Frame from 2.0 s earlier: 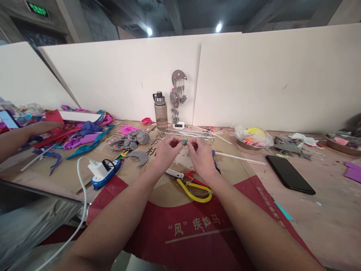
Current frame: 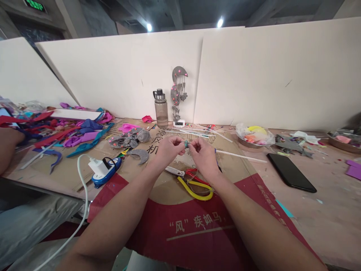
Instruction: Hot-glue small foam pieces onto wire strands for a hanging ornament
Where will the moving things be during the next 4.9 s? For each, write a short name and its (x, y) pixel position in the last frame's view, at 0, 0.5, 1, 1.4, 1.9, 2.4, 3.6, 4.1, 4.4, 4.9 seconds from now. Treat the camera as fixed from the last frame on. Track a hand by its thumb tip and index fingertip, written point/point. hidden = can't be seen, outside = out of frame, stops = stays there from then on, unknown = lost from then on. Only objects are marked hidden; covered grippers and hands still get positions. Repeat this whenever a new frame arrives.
small gray-teal foam piece on a wire strand: (186, 145) (188, 145) (187, 149) (186, 145) (187, 147) (189, 149) (172, 130) stops
blue hot glue gun with long glue stick: (215, 151) (215, 151) (215, 151) (215, 151) (215, 151) hidden (205, 137) (195, 135) stops
left hand: (185, 145)/(185, 146) (188, 146)/(188, 147) (187, 151)/(188, 152) (184, 147)/(183, 148) (185, 149)/(185, 149) (191, 149)/(190, 149) (172, 131)/(170, 134) stops
right hand: (191, 145)/(191, 148) (192, 145)/(192, 148) (191, 149)/(190, 151) (190, 149)/(190, 150) (191, 147)/(190, 147) (191, 149)/(193, 151) (204, 148)/(203, 147) (192, 147)/(191, 144) (192, 148)/(191, 146) (191, 147)/(192, 140)

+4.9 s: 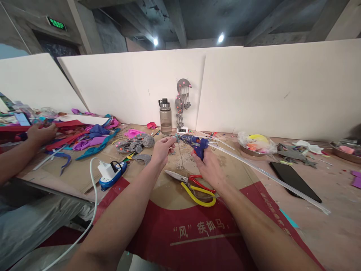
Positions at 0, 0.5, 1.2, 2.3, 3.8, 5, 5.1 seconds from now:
small gray-teal foam piece on a wire strand: (177, 138) (176, 137) (176, 137) (181, 139) (191, 150) (190, 153) (190, 153)
left hand: (178, 138)/(175, 142) (178, 138)/(174, 141) (177, 137)/(173, 141) (180, 140)/(178, 143) (190, 151)/(189, 153) (188, 154)/(188, 154) (188, 153)/(188, 153)

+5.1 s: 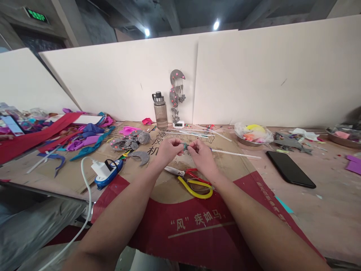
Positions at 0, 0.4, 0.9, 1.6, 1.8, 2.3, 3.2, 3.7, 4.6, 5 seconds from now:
small gray-teal foam piece on a wire strand: (186, 147) (187, 146) (188, 149) (186, 146) (188, 147) (188, 151) (182, 142) (161, 126) (169, 131) (172, 132)
blue hot glue gun with long glue stick: hidden hidden hidden hidden hidden hidden hidden (191, 150) (191, 133) (191, 135)
left hand: (184, 147)/(183, 147) (186, 146)/(185, 147) (188, 148)/(187, 148) (185, 147)/(185, 147) (186, 147)/(186, 148) (188, 153)/(188, 154) (181, 141)/(180, 142) (160, 126)/(160, 128) (170, 132)/(169, 137) (172, 132)/(171, 137)
right hand: (190, 147)/(191, 149) (189, 146)/(189, 147) (191, 148)/(191, 151) (189, 147)/(188, 149) (189, 147)/(190, 149) (192, 151)/(192, 153) (189, 147)/(189, 150) (193, 145)/(193, 152) (192, 146)/(192, 138) (193, 147)/(192, 140)

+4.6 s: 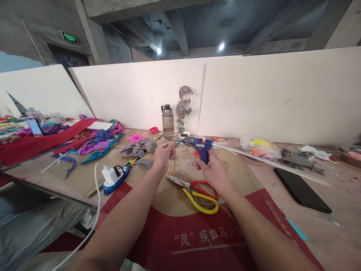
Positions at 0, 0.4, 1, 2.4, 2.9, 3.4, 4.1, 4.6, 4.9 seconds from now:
small gray-teal foam piece on a wire strand: (177, 142) (179, 142) (179, 142) (178, 142) (175, 141) (183, 145) (192, 154) stops
blue hot glue gun with long glue stick: (199, 145) (198, 147) (196, 148) (196, 148) (204, 149) (202, 159) hidden hidden hidden
left hand: (178, 142)/(176, 147) (179, 143)/(178, 147) (179, 143)/(178, 148) (179, 142)/(177, 147) (176, 141)/(174, 146) (183, 144)/(181, 149) (188, 152)/(189, 153) (191, 152)/(190, 155) (190, 154)/(190, 156)
right hand: (198, 158)/(199, 150) (200, 158)/(199, 152) (199, 159)/(198, 153) (198, 159)/(198, 154) (202, 159)/(201, 158) (206, 161)/(208, 167) (193, 155)/(198, 154) (196, 154)/(197, 158) (196, 154)/(199, 158)

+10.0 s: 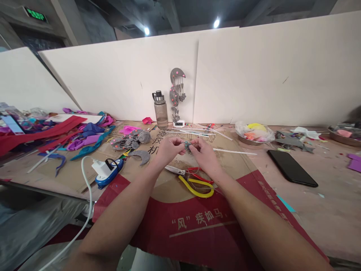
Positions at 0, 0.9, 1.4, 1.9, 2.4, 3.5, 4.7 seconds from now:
left hand: (186, 146)/(185, 146) (189, 146)/(188, 148) (189, 149)/(191, 147) (186, 152)/(187, 153) (185, 148)/(185, 149) (186, 153)/(189, 153) (186, 145)/(186, 147)

